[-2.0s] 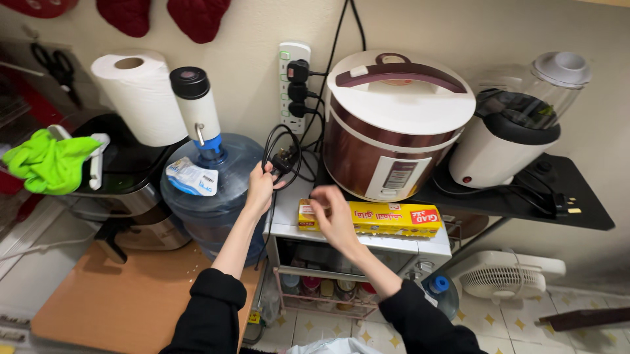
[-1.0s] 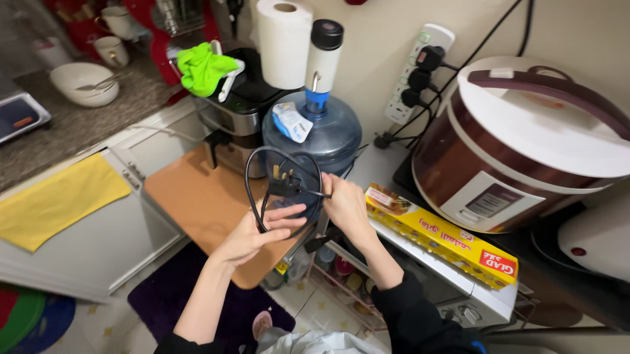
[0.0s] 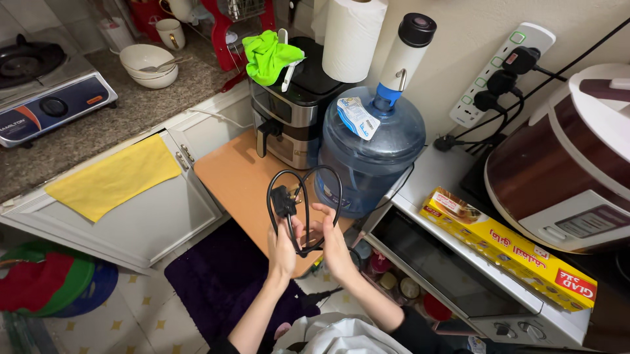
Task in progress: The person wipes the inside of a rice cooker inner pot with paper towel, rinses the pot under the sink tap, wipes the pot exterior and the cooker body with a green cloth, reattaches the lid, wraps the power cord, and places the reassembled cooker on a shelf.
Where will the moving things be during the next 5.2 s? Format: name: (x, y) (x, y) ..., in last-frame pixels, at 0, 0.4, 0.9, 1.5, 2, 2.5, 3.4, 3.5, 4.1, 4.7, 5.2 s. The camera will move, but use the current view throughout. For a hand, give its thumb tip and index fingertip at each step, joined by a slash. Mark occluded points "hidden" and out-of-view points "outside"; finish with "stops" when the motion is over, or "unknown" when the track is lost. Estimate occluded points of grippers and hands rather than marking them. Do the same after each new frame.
black power cord: (301, 206) (288, 201) (283, 207) (240, 206) (259, 211) (286, 223) (196, 271) (185, 272) (75, 207) (121, 249) (85, 276)
left hand: (283, 213)/(297, 228) (293, 218)/(289, 205) (304, 246)/(290, 193) (260, 204)/(258, 203) (282, 222)/(274, 216) (309, 234)/(299, 205) (165, 223)/(178, 200) (155, 222)/(173, 203) (83, 202)/(104, 203) (89, 216)/(109, 218) (97, 249)/(90, 255)
right hand: (327, 216)/(314, 206) (306, 219)/(304, 204) (291, 224)/(283, 225) (278, 245)/(283, 238) (330, 202)/(334, 207) (291, 187)/(287, 186) (162, 205)/(170, 212) (141, 204)/(154, 204) (118, 238)/(119, 240) (202, 269)/(210, 269) (179, 236)/(190, 237)

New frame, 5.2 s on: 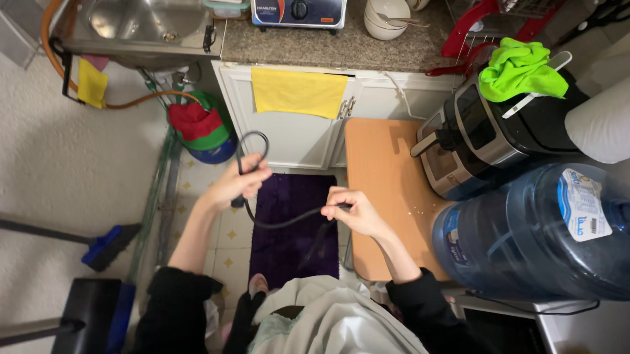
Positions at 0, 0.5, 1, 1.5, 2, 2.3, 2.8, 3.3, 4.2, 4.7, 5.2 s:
black power cord: (250, 187) (305, 178) (302, 171) (260, 139) (232, 124) (219, 117) (196, 137) (230, 160) (263, 148) (231, 140) (297, 187)
left hand: (269, 172)/(261, 172) (311, 212)/(305, 184) (306, 181)/(312, 177) (271, 132)/(275, 136) (246, 119)/(250, 125) (236, 117)/(236, 123) (208, 135)/(209, 140) (237, 161)/(238, 159) (275, 141)/(285, 149) (245, 143)/(248, 153) (304, 209)/(308, 192)
right hand: (325, 208)/(332, 215) (325, 156)/(328, 171) (326, 147)/(316, 153) (276, 194)/(284, 211) (297, 208)/(310, 203) (307, 177)/(327, 186) (328, 167)/(322, 171) (293, 179)/(297, 173) (291, 161)/(293, 145) (310, 216)/(324, 215) (315, 173)/(316, 184)

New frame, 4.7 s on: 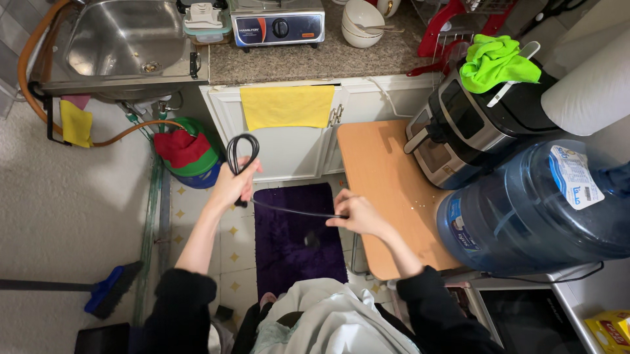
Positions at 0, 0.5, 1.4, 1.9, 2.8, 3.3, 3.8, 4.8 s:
black power cord: (242, 162) (318, 199) (292, 170) (280, 155) (353, 216) (449, 246) (499, 296) outside
left hand: (258, 163)/(260, 173) (329, 219)/(328, 202) (300, 163)/(315, 174) (293, 156)/(289, 171) (367, 218)/(363, 209) (445, 257)/(431, 244) (499, 327)/(490, 320) outside
right hand: (329, 226)/(343, 222) (336, 183)/(338, 193) (302, 217)/(303, 202) (334, 242)/(334, 226) (367, 231)/(372, 194) (449, 255)/(460, 226) (523, 334)/(551, 307) outside

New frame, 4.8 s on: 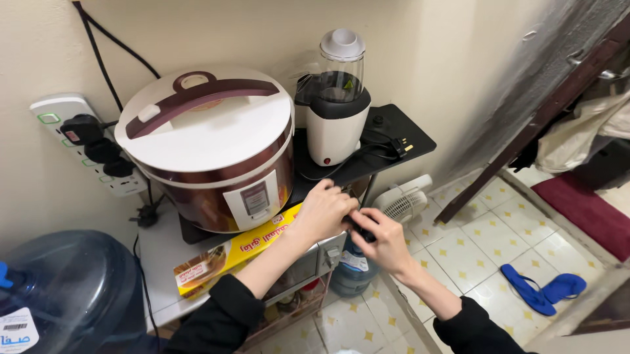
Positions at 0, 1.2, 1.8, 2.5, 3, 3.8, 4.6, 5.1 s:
black power cord: (358, 226) (312, 147) (301, 160) (290, 149) (284, 133) (291, 150) hidden hidden
maroon and white rice cooker: (212, 152) (212, 152) (242, 138) (241, 142) (248, 144) (259, 143) (274, 137) (282, 130)
left hand: (346, 222)/(349, 210) (328, 176)/(307, 160) (269, 199)/(189, 200) (269, 204)/(183, 197) (265, 210)/(185, 195) (267, 212)/(188, 195) (282, 202)/(202, 198) (287, 197)/(209, 196)
right hand: (353, 231)/(351, 210) (314, 144)/(311, 127) (297, 147)/(292, 147) (285, 143)/(280, 145) (288, 136)/(282, 124) (274, 141)/(267, 134) (282, 110)/(277, 122) (287, 115)/(285, 113)

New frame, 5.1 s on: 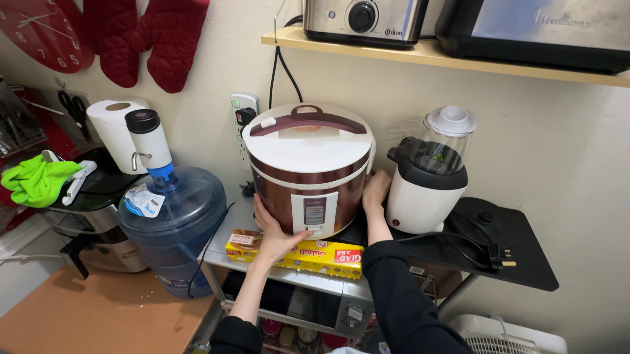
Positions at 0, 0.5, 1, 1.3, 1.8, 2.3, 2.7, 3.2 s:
left hand: (310, 233)/(254, 196) (310, 234)/(254, 196) (307, 234)/(251, 196) (306, 237)/(247, 207) (242, 298)/(226, 274) outside outside outside
right hand: (368, 171)/(369, 168) (362, 169)/(364, 169) (369, 179)/(370, 161) (363, 210)/(369, 194) (301, 264)/(302, 259) outside outside outside

